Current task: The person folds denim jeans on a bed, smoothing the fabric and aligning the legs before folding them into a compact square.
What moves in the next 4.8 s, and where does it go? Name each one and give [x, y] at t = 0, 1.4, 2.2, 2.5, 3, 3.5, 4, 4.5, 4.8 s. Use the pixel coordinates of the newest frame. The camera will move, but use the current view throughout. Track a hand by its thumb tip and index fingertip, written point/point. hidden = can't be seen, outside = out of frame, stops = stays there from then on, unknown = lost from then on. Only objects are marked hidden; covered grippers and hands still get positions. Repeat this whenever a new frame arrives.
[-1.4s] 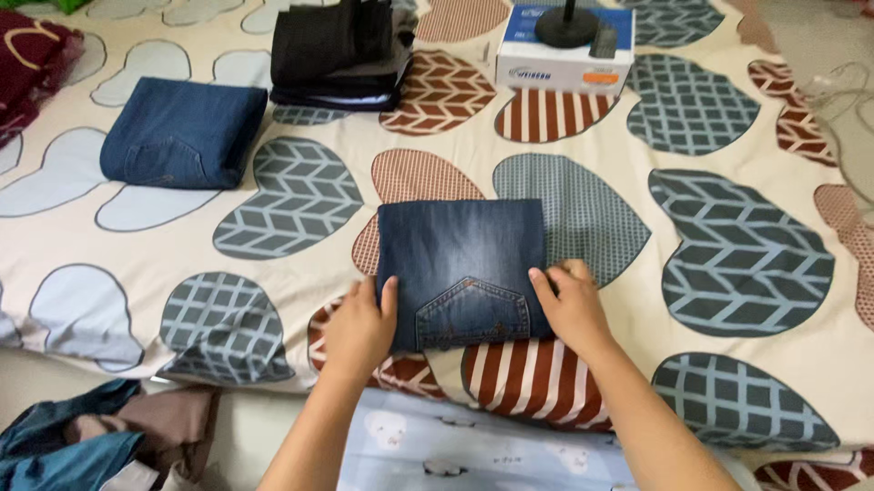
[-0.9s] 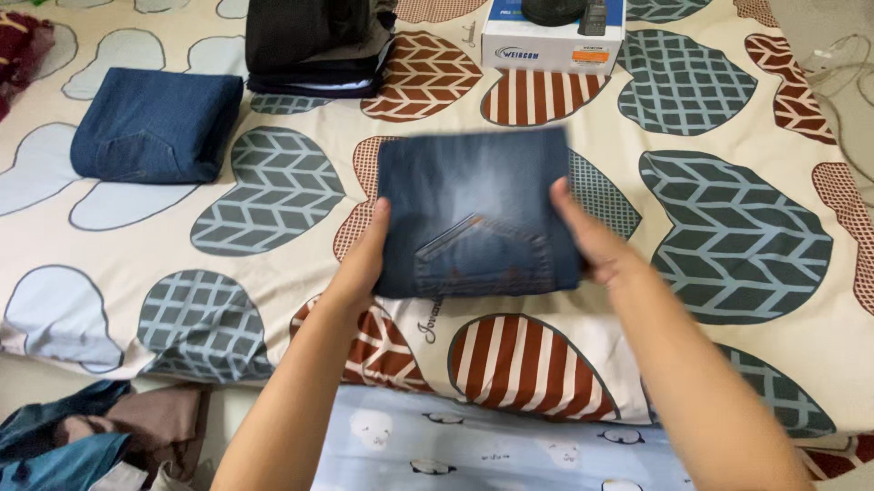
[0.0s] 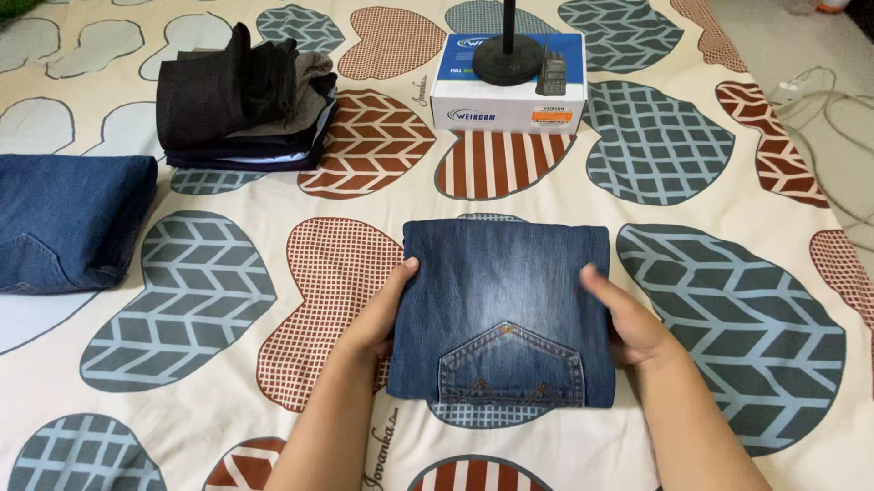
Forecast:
folded faded blue jeans: [503, 312] [491, 337] stops
right hand: [581, 277]/[553, 278] [564, 274]/[558, 255] stops

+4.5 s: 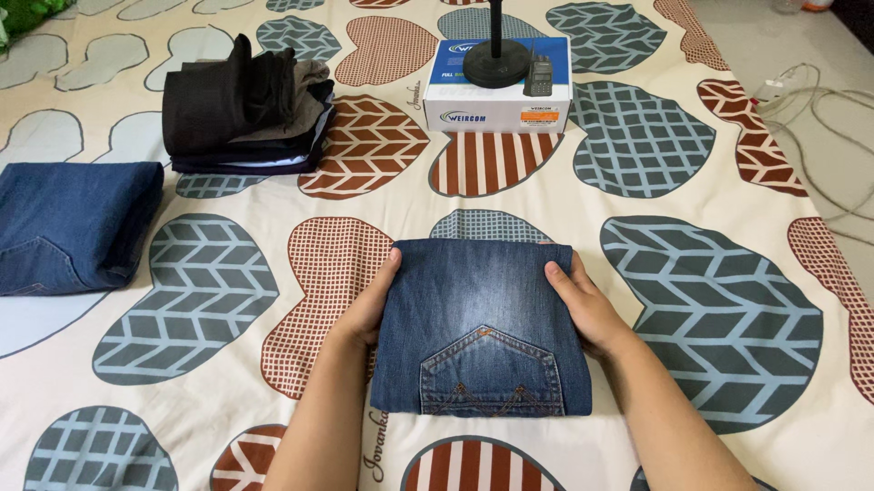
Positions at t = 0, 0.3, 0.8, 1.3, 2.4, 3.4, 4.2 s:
folded faded blue jeans: [482, 326] [481, 327] [483, 325] [485, 319] [487, 314] [98, 319] [87, 180]
left hand: [395, 252]/[420, 269] [401, 252]/[424, 271] [403, 251]/[425, 271] [401, 253]/[421, 263] [412, 310]/[387, 302] [25, 385]/[68, 340] [85, 252]/[79, 247]
right hand: [550, 263]/[549, 246] [551, 262]/[547, 246] [554, 263]/[551, 248] [561, 258]/[555, 247] [549, 299]/[563, 286] [247, 303]/[260, 271] [304, 275]/[296, 267]

